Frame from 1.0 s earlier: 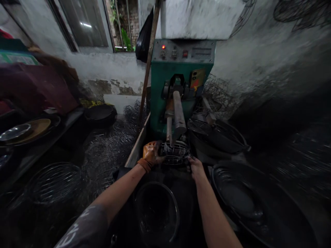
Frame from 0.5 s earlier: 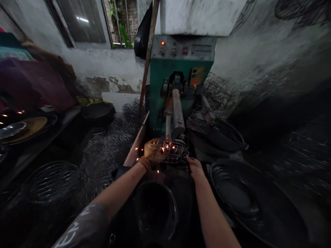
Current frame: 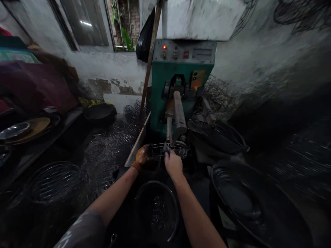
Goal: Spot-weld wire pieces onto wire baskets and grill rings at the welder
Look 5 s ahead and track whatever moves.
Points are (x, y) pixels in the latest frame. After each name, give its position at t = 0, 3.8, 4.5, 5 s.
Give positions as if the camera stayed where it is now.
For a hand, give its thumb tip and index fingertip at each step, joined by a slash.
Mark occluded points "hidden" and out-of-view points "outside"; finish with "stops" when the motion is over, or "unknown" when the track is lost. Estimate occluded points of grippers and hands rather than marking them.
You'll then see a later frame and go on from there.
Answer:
right hand: (167, 153)/(167, 152) (176, 150)/(176, 153) (178, 151)/(177, 152) (184, 151)/(182, 152)

